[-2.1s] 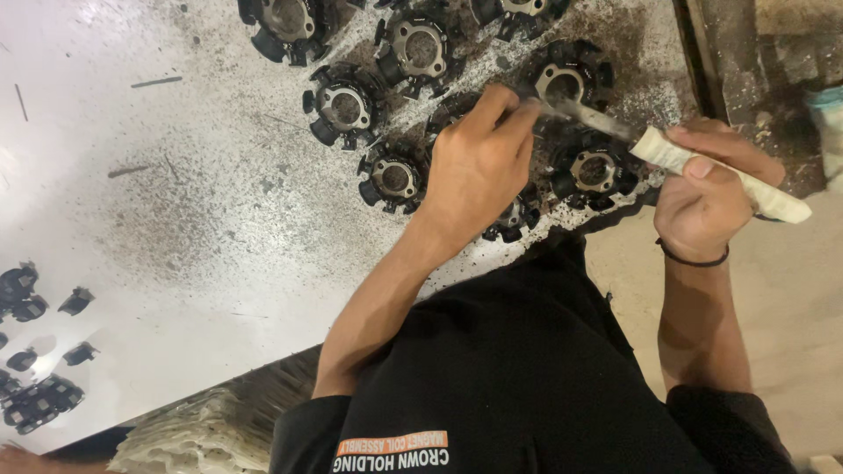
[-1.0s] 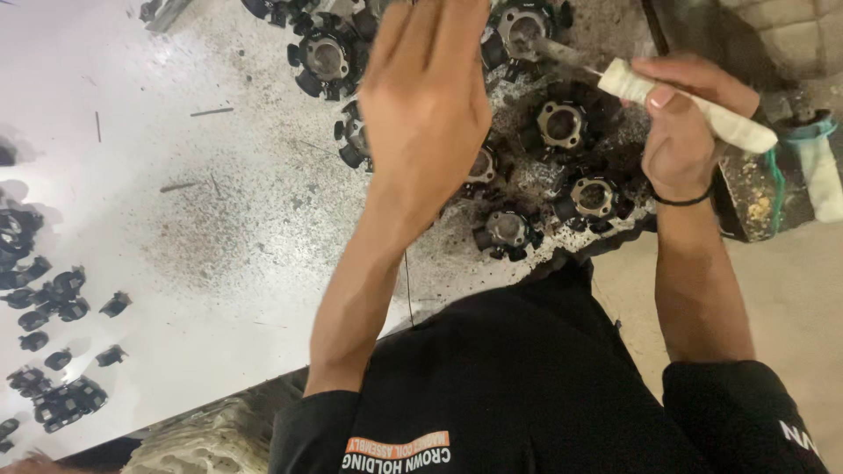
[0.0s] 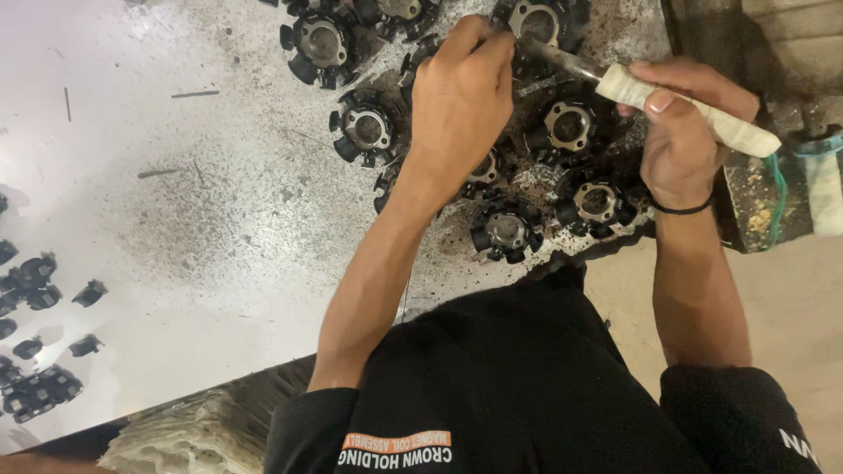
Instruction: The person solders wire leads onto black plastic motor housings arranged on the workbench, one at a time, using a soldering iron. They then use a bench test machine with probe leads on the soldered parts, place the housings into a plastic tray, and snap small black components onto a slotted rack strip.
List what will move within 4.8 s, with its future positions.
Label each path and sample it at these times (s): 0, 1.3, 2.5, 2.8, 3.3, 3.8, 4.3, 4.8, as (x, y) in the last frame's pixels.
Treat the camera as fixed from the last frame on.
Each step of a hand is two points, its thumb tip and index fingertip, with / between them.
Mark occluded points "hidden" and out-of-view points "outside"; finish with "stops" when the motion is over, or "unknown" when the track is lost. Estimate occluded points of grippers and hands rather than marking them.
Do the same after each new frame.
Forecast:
white-handled soldering iron: (652, 100) outside outside outside outside outside outside outside
thin solder wire: (410, 276) (386, 264) (394, 177) (405, 161) (399, 189) (388, 174) (378, 161) (383, 127)
left hand: (505, 54)/(511, 41) outside outside outside outside unknown
right hand: (667, 100)/(665, 77) outside outside outside outside outside outside outside

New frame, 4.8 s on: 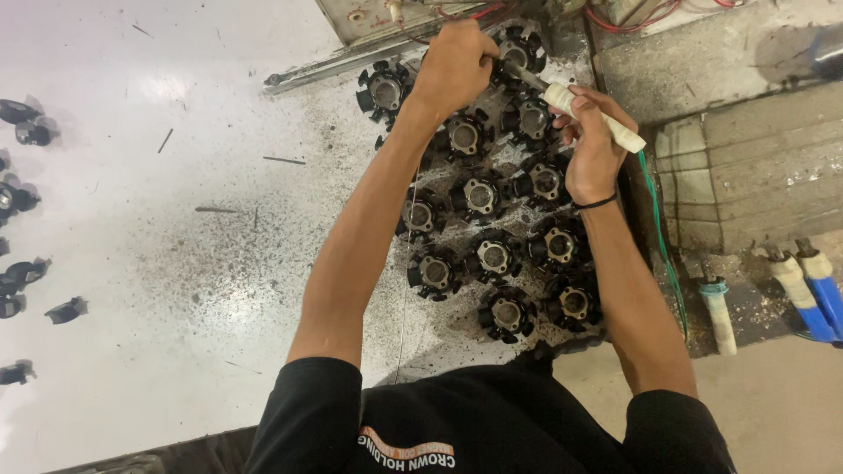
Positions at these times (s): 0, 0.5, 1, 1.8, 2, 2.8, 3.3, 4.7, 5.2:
white-handled soldering iron: (577, 108) (578, 109) (577, 106) (834, 394) (806, 369) hidden hidden (759, 283) (759, 283)
thin solder wire: (410, 224) (413, 223) (416, 229) (284, 305) (299, 316) hidden hidden (308, 335) (320, 346)
two-prong test probe with red leads: hidden hidden hidden hidden hidden outside hidden (630, 317) (613, 297)
left hand: (485, 57)/(495, 51) (494, 53)/(498, 49) (493, 52)/(496, 50) (261, 197)/(269, 191) (267, 194)/(271, 193) (286, 194)/(285, 189) (290, 194)/(288, 194) (278, 191)/(280, 189) (286, 195)/(283, 189)
right hand: (581, 101)/(571, 90) (584, 101)/(573, 88) (581, 99)/(572, 86) outside/(831, 379) (837, 375)/(811, 353) outside outside (611, 313)/(617, 304) (605, 296)/(603, 284)

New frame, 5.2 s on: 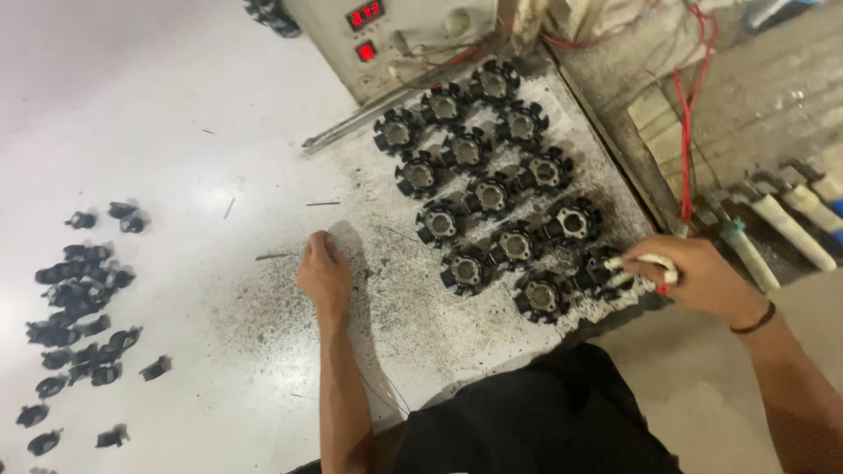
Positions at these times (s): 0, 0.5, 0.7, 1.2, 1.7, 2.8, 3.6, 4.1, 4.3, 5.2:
thin solder wire: (375, 375) (376, 377) (374, 372) (375, 359) (375, 361) (375, 358) (379, 355) (378, 362) (377, 363) (373, 367)
two-prong test probe with red leads: (641, 266) (616, 215) (610, 209) (583, 160) (558, 105) (468, 84) (516, 155) (528, 195) (557, 241) (578, 301)
right hand: (633, 267)/(628, 256) (600, 212)/(601, 206) (601, 209)/(598, 200) (569, 162)/(571, 152) (540, 107)/(544, 97) (455, 85)/(458, 77) (502, 158)/(505, 152) (515, 202)/(518, 193) (542, 247)/(541, 239) (568, 305)/(564, 294)

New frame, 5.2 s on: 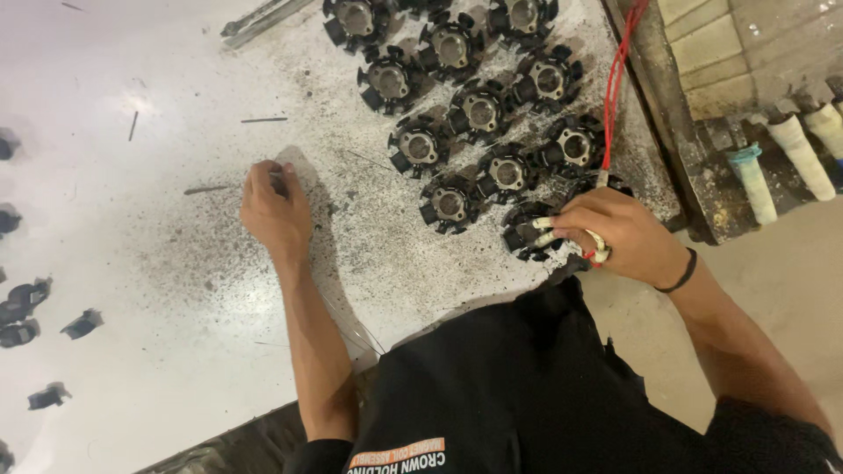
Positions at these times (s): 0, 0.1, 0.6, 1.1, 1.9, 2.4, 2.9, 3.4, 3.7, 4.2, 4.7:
thin solder wire: (342, 305) (347, 302) (354, 299) (356, 297) (361, 297) (359, 297) (359, 291) (361, 272) (368, 297) (266, 255) (250, 243)
two-prong test probe with red leads: (570, 232) (571, 233) (485, 192) (482, 187) (437, 44) outside outside hidden hidden hidden hidden
black motor housing: (354, 18) (354, 18) (354, 18) (354, 18) (354, 18) (354, 18) (354, 18) (354, 18) (354, 18) (354, 18) outside
left hand: (286, 164)/(279, 169) (286, 165)/(279, 168) (289, 159)/(283, 164) (291, 160)/(284, 162) (293, 161)/(288, 163) (287, 157)/(286, 159) (275, 155)/(276, 152) (290, 146)/(290, 125) (339, 249)/(328, 220) (262, 357)/(260, 362) (259, 350)/(261, 334)
right hand: (559, 236)/(556, 224) (556, 237)/(552, 227) (476, 193)/(473, 185) (472, 185)/(471, 175) (422, 60)/(422, 48) (400, 13)/outside outside unknown

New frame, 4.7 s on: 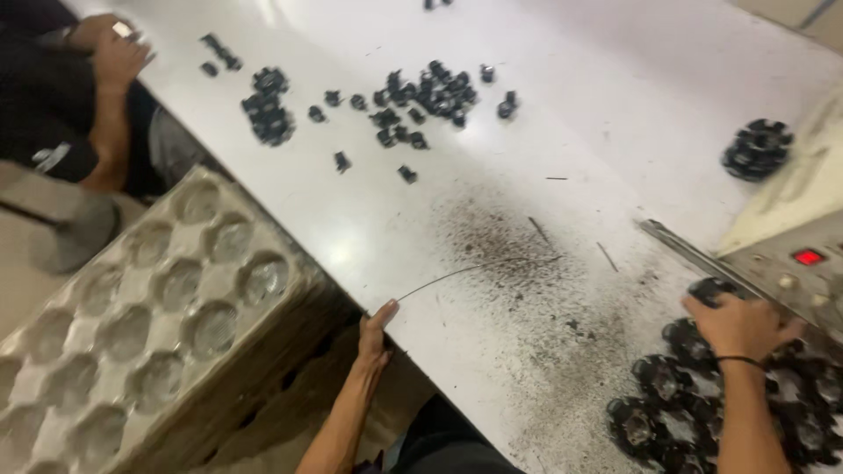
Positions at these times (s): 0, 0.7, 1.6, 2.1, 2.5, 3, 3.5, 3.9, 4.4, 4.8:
clear plastic pocket tray: (138, 329) (126, 333) outside (440, 276) (467, 257) stops
black motor housing: (715, 298) (692, 356) (680, 351) (705, 331) (623, 299) (611, 217) (583, 188) stops
black motor housing: (688, 338) (673, 367) (664, 361) (685, 336) (613, 308) (602, 237) (611, 233) stops
black motor housing: (661, 382) (661, 382) (650, 371) (663, 342) (653, 317) (644, 291) stops
black motor housing: (636, 427) (636, 427) (636, 427) (636, 427) (637, 428) (646, 420) (654, 411) (535, 183) (523, 203) (528, 203)
left hand: (394, 302)/(392, 296) (283, 286)/(280, 292) outside (612, 368)/(618, 340) outside/(629, 460) (648, 453)/(656, 441) (698, 385)/(683, 426) (570, 187)/(555, 157) (590, 226)/(544, 193) (595, 230)/(545, 193)
right hand: (689, 299)/(724, 309) (668, 371)/(695, 352) (641, 388)/(678, 361) (649, 355)/(674, 339) (607, 326)/(632, 303) (599, 231)/(620, 224) (637, 221)/(641, 232) (739, 310)/(750, 316) (722, 326)/(738, 324) (714, 358)/(736, 351)

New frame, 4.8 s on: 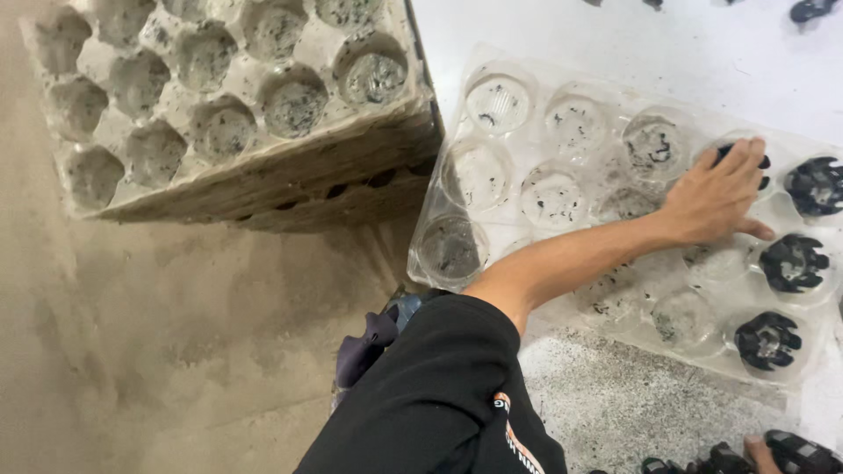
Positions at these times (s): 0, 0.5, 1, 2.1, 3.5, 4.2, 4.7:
black motor housing: (740, 165) (734, 175) (733, 175) (714, 162) (724, 146) stops
black motor housing: (806, 454) outside (745, 285) (651, 238) stops
black motor housing: hidden (764, 463) (708, 279) (724, 231) stops
black motor housing: hidden (746, 448) (753, 340) stops
black motor housing: hidden outside outside outside (676, 319) (598, 139) (562, 137)
black motor housing: hidden hidden outside hidden (661, 335) (646, 136) (646, 136)
black motor housing: hidden hidden hidden (626, 464) hidden (572, 413) (559, 215)
left hand: (780, 241)/(755, 158) (761, 241)/(736, 174) (726, 207)/(734, 170) (705, 211)/(719, 179) outside (543, 436)/(580, 438) (562, 253)/(560, 214)
right hand: (755, 415)/(782, 424) (715, 449)/(748, 461) (667, 289)/(716, 275) (780, 463)/outside (621, 340)/(657, 330) (559, 168)/(598, 143) (720, 428)/(745, 421)

